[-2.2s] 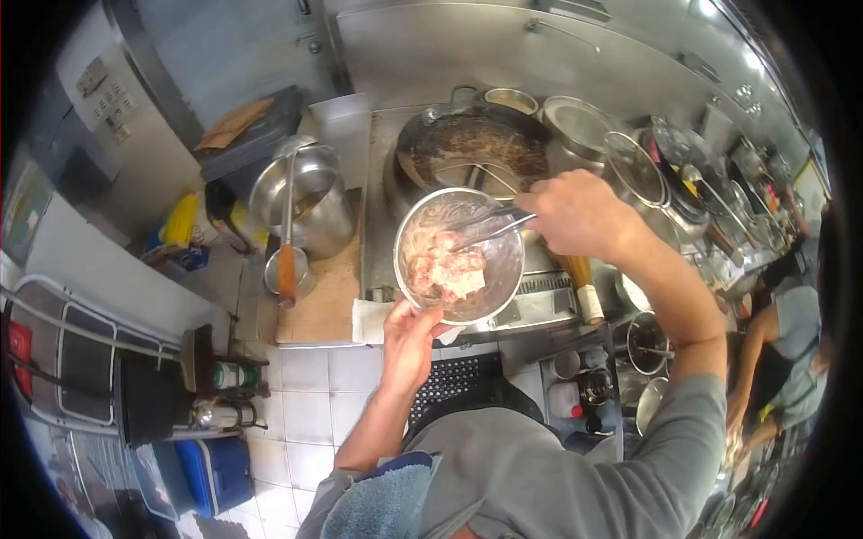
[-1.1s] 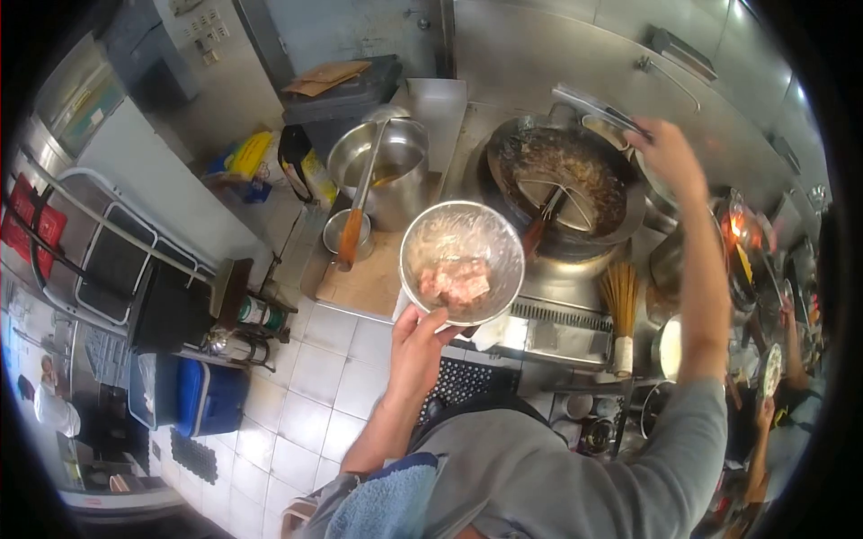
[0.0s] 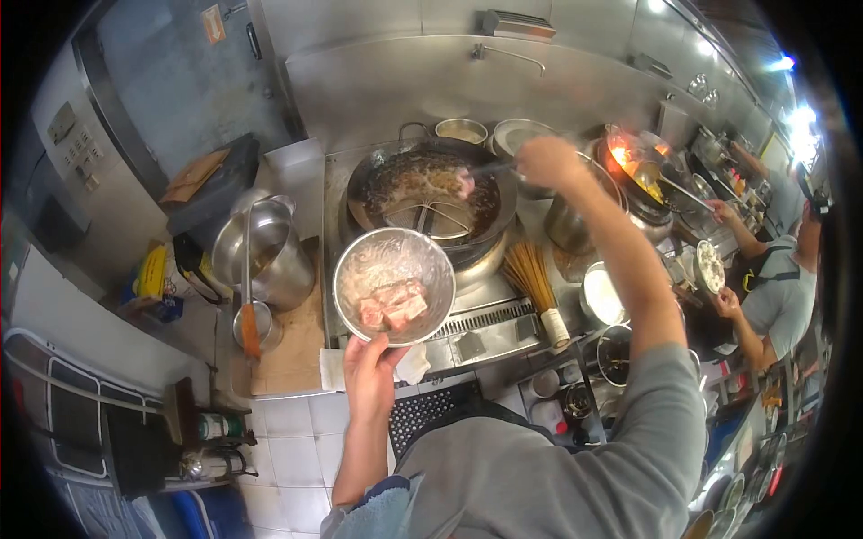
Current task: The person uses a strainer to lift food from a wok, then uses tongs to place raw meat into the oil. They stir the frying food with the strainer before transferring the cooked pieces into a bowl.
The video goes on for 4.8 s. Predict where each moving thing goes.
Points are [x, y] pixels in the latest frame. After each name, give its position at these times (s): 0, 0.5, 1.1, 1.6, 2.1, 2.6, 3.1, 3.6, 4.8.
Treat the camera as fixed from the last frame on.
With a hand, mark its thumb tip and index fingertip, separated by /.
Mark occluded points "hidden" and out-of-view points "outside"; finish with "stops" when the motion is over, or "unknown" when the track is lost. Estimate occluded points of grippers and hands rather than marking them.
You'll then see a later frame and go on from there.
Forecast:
small steel bowl with batter residue: [394, 286] [375, 296] [385, 285] [365, 304] [352, 305] [384, 301] [362, 293] [356, 302] [378, 303]
metal tongs: [495, 170] [486, 154] [500, 159] [491, 168] [474, 122] [437, 299] [472, 166] [442, 110] [514, 193]
raw battered meat piece: hidden [387, 318] [439, 172] [474, 170] hidden hidden hidden hidden hidden
raw battered meat piece: hidden hidden hidden hidden hidden [383, 320] [447, 169] hidden hidden
left hand: [381, 336]/[380, 317] [369, 346]/[366, 344] [378, 328]/[378, 319] [361, 354]/[360, 342] [348, 356]/[348, 346] [377, 354]/[374, 354] [358, 346]/[353, 331] [356, 354]/[357, 356] [367, 355]/[364, 342]
right hand: [528, 169]/[526, 163] [532, 162]/[528, 146] [555, 161]/[550, 152] [504, 171]/[505, 169] [509, 132]/[510, 118] [493, 290]/[484, 272] [494, 165]/[496, 161] [470, 125]/[479, 121] [531, 186]/[531, 183]

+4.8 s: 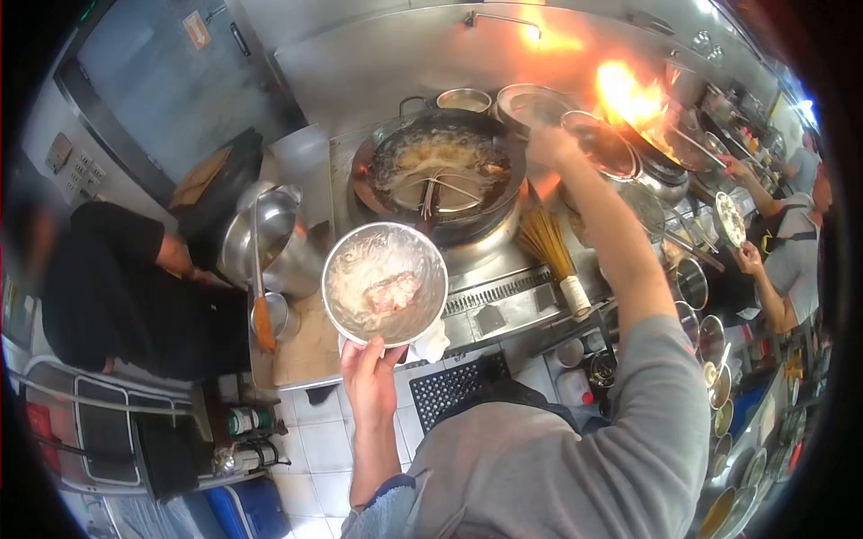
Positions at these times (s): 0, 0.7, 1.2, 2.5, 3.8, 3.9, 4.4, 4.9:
small steel bowl with batter residue: [384, 284] [421, 278] [408, 256] [417, 249] [276, 467] [289, 465] [458, 430] outside
metal tongs: [520, 159] [453, 254] [504, 137] [484, 108] [280, 337] hidden hidden hidden
raw battered meat piece: hidden [408, 276] [480, 149] hidden hidden hidden hidden hidden
raw battered meat piece: hidden hidden [423, 265] [440, 118] hidden hidden hidden hidden
left hand: [377, 338]/[373, 326] [413, 331]/[413, 325] [399, 310]/[396, 288] [408, 301]/[404, 308] [282, 499]/[281, 489] [294, 498]/[289, 486] [421, 446]/[427, 433] outside
right hand: [538, 150]/[537, 147] [510, 242]/[500, 228] [527, 132]/[528, 130] [531, 116]/[530, 108] [283, 313]/[270, 331] [282, 310]/[272, 327] outside unknown

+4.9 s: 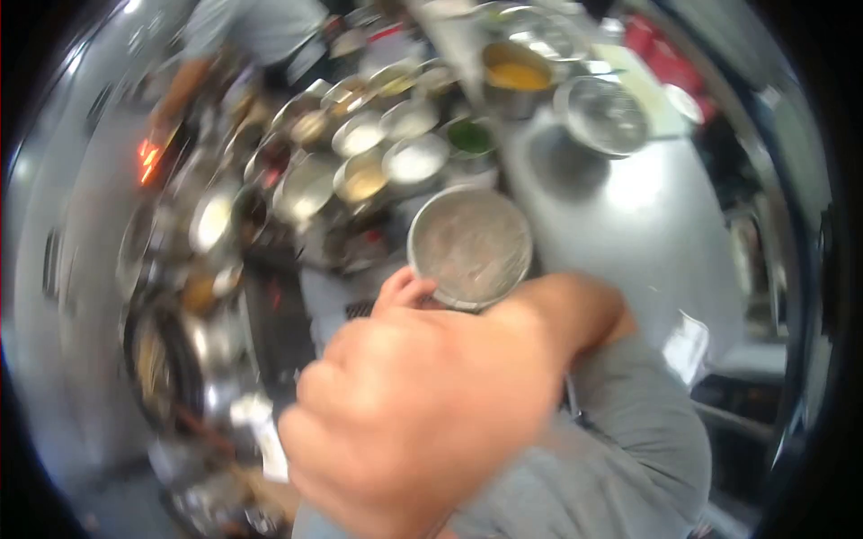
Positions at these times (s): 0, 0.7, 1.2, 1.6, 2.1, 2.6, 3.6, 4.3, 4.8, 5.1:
small steel bowl with batter residue: [469, 248] [640, 219] stops
wooden-handled strainer: [169, 411] [169, 411] [169, 411] [161, 393] [157, 385] [152, 388] [152, 397] [147, 391] stops
metal-handled mesh skimmer: [139, 233] [139, 233] [139, 233] [139, 233] [139, 233] [139, 233] [115, 345] [125, 349] [128, 350] [147, 365]
left hand: [433, 283]/[437, 269] [514, 268]/[524, 271] [253, 376]/[274, 356] [228, 441]/[204, 439] [206, 432]/[183, 420] [207, 445]/[185, 433] [208, 445]/[186, 439] [208, 434]/[186, 428] stops
right hand: [385, 460]/[373, 441] [525, 279]/[520, 258] [304, 295]/[303, 286] [280, 327]/[279, 326] [181, 204]/[183, 203] [170, 137]/[170, 132] [136, 316]/[128, 313] [121, 291]/[113, 300] [132, 302]/[122, 309] [136, 313]/[128, 321]

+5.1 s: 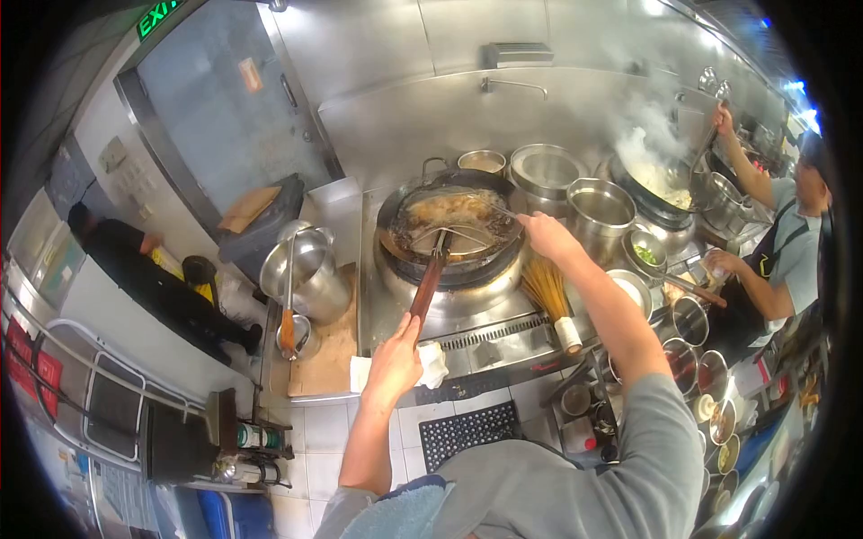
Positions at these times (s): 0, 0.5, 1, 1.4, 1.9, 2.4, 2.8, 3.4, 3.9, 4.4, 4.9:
metal-handled mesh skimmer: [452, 206] [482, 169] [472, 166] [458, 174] [446, 211] stops
left hand: [414, 354]/[414, 320] [421, 343]/[420, 309] [398, 355]/[403, 322] [403, 359]/[405, 323] [404, 353]/[404, 322] [417, 362]/[412, 330] [528, 488]/[547, 470] outside [586, 533]/[597, 525] [474, 418]/[481, 406] [405, 388]/[407, 374]
right hand: [537, 235]/[523, 219] [552, 241]/[549, 224] [538, 238]/[536, 223] [529, 239]/[521, 221] [541, 262]/[523, 239] [530, 407]/[538, 380] [612, 533]/[611, 535] outside [584, 531]/[587, 532] [551, 378]/[555, 362] [556, 384]/[557, 387]

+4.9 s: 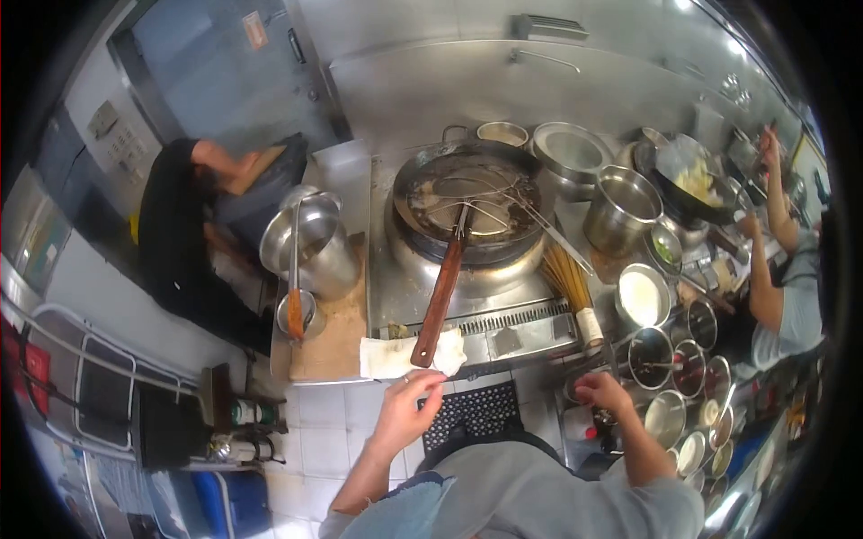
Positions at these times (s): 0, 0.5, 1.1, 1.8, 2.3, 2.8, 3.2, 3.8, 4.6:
wooden-handled strainer: [462, 220] [463, 219] [455, 219] [460, 199] [482, 213] [486, 206] [480, 193] [464, 183] [462, 189]
metal-handled mesh skimmer: [469, 185] [463, 178] [451, 155] [519, 175] [525, 174] [530, 154] [535, 148] [627, 183] [633, 186]
fried pork pieces: hidden hidden hidden [495, 218] [504, 222] [513, 215] [512, 197] [490, 180] [494, 225]
left hand: [438, 389]/[441, 374] [444, 338]/[445, 303] [428, 338]/[427, 310] [387, 274]/[386, 277] [419, 272]/[422, 277] [430, 272]/[435, 276] [442, 301]/[447, 292] [460, 313]/[458, 309] [476, 304]/[475, 306]
right hand: [580, 380]/[579, 382] [569, 262]/[566, 234] [583, 211]/[571, 188] [566, 286]/[571, 264] [549, 305]/[558, 280] [574, 288]/[578, 263] [591, 283]/[594, 261] [673, 260]/[663, 261] unknown

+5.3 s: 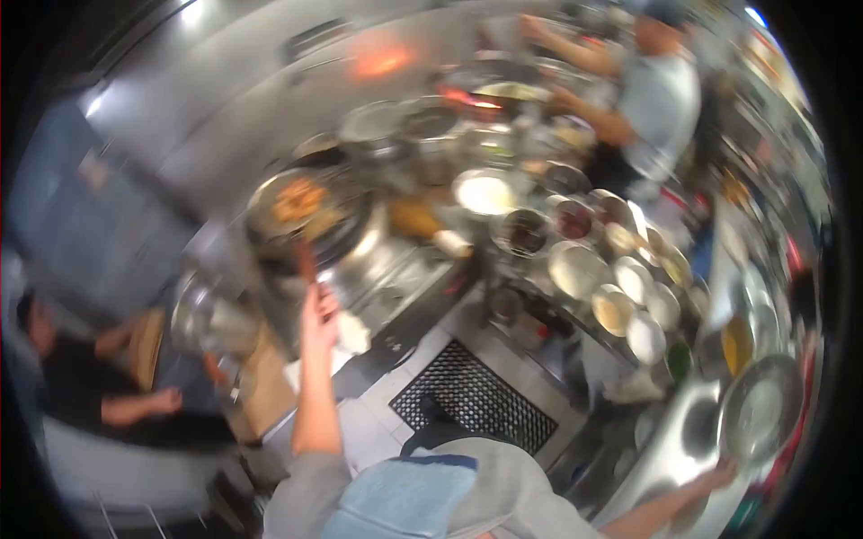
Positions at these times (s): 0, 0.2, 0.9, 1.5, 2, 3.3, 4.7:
wooden-handled strainer: [291, 206] [275, 203] [260, 186] [282, 159] [274, 198] [303, 208] [301, 169]
large steel mixing bowl: [762, 410] [647, 314] [322, 155] [299, 160] [370, 184] [743, 417] hidden
fried pork pieces: [298, 199] [284, 199] [269, 184] [300, 174] [360, 191] [740, 420] hidden
left hand: [311, 287]/[319, 287] [312, 291]/[318, 287] [307, 299]/[308, 294] [311, 292]/[297, 286] [322, 298]/[320, 296] [322, 297]/[316, 299] [319, 271]/[313, 267]
right hand: [739, 444]/[739, 445] [662, 371]/[663, 366] [336, 140]/[344, 140] [321, 154]/[325, 160] [413, 195]/[412, 197] [515, 434]/[520, 426] [498, 157]/[487, 168]

